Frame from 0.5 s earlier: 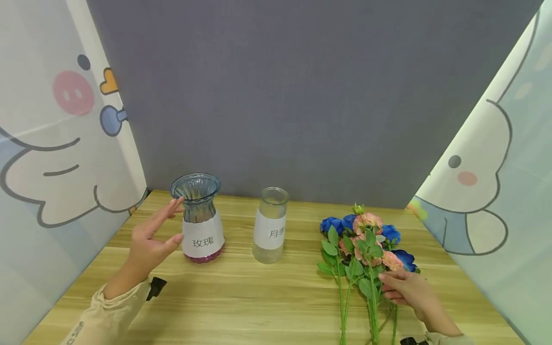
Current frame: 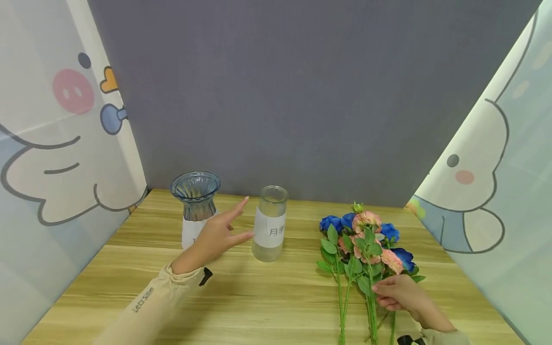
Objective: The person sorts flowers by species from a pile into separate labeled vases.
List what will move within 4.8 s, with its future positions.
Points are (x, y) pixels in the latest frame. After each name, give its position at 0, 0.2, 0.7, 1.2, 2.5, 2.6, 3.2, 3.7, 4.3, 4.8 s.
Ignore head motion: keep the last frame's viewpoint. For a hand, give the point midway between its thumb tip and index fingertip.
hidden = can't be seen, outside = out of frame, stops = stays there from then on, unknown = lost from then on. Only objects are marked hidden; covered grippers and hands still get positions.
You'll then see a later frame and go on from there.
pink rose spray with green bud: (367, 249) (367, 249) (368, 250) (371, 248) (410, 211) (415, 211) (420, 213) (400, 201) (380, 173) (351, 140)
left hand: (246, 219) (259, 216) (268, 211) stops
right hand: (376, 297) (372, 301) (374, 301) (373, 293) (385, 237) (384, 234) (377, 226) (349, 219) (328, 183) (311, 159)

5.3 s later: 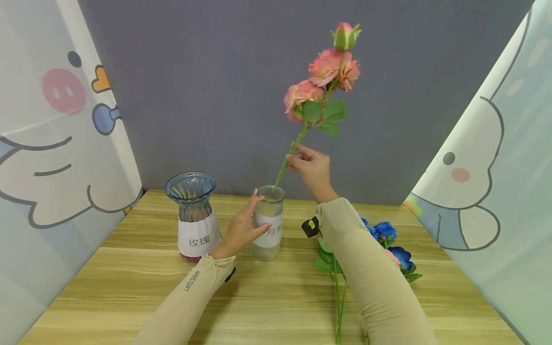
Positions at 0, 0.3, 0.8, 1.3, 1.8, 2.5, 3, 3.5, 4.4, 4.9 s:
pink rose spray with green bud: (314, 116) (310, 118) (294, 141) (287, 150) (286, 154) (280, 186) stops
right hand: (288, 149) (286, 152) (279, 172) (276, 181) (277, 182) (292, 201) (307, 211) (342, 225) (394, 272) (390, 310)

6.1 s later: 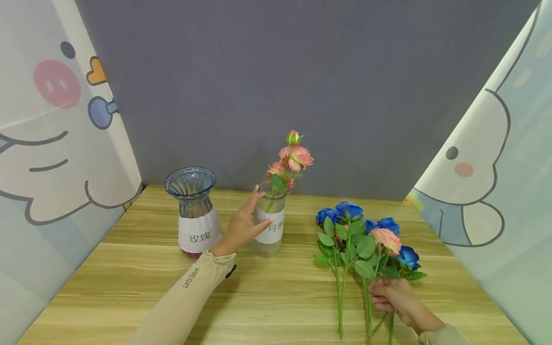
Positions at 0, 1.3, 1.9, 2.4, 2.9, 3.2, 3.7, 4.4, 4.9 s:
pink rose spray with pink bud: (369, 255) (388, 248) (371, 244) (368, 248) (376, 230) (372, 222) (380, 202) (389, 171) (406, 163)
blue rose with leafy stem: (367, 264) (383, 244) (365, 259) (361, 260) (363, 260) (362, 259) (357, 258) (368, 256) (368, 256)
right hand: (373, 298) (404, 276) (382, 269) (373, 271) (384, 240) (380, 237) (393, 219) (383, 192) (385, 182)

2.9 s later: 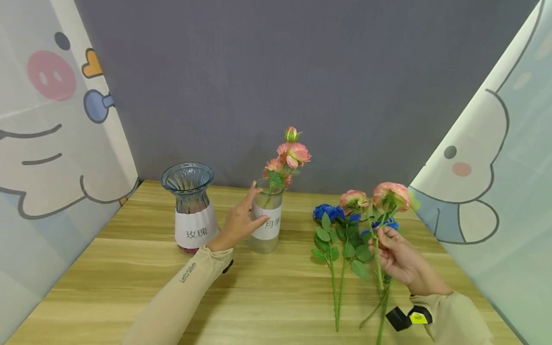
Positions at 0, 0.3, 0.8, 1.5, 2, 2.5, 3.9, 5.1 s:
pink rose spray with pink bud: (373, 224) (372, 219) (381, 200) (391, 167) (407, 159) (395, 147) (345, 134) (293, 127)
right hand: (381, 238) (377, 234) (390, 217) (380, 190) (382, 180) (359, 178) (310, 162) (278, 161)

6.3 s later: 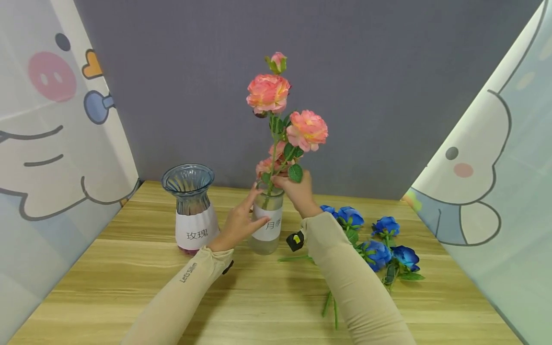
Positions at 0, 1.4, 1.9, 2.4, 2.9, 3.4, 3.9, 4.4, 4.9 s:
pink rose spray with pink bud: (278, 139) (257, 178) stops
blue rose with leafy stem: (366, 255) (366, 255) (366, 255) (366, 255) (366, 255) (342, 256) (347, 253) (362, 226) (387, 199)
left hand: (264, 206) (257, 214) (214, 204) (161, 184) (162, 191) (165, 193) (167, 197) (170, 198) (175, 197)
right hand: (271, 175) (306, 197) (333, 227) (340, 248) (334, 259) (332, 263) (335, 259) (352, 233) (367, 204)

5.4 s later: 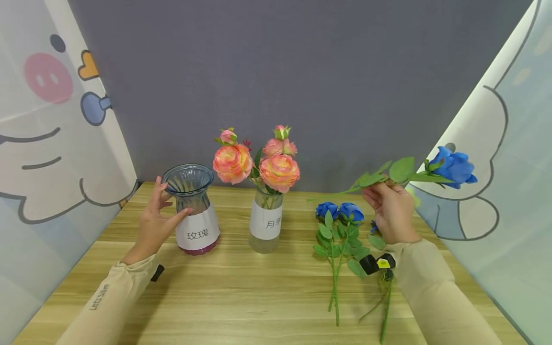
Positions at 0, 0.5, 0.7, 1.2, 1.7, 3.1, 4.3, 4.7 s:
blue rose with leafy stem: (399, 178) (393, 170) (385, 166) (362, 154) (339, 151) (230, 121) (189, 130) (185, 148)
right hand: (378, 180) (369, 170) (362, 169) (335, 159) (309, 155) (211, 146) (191, 157) (191, 169)

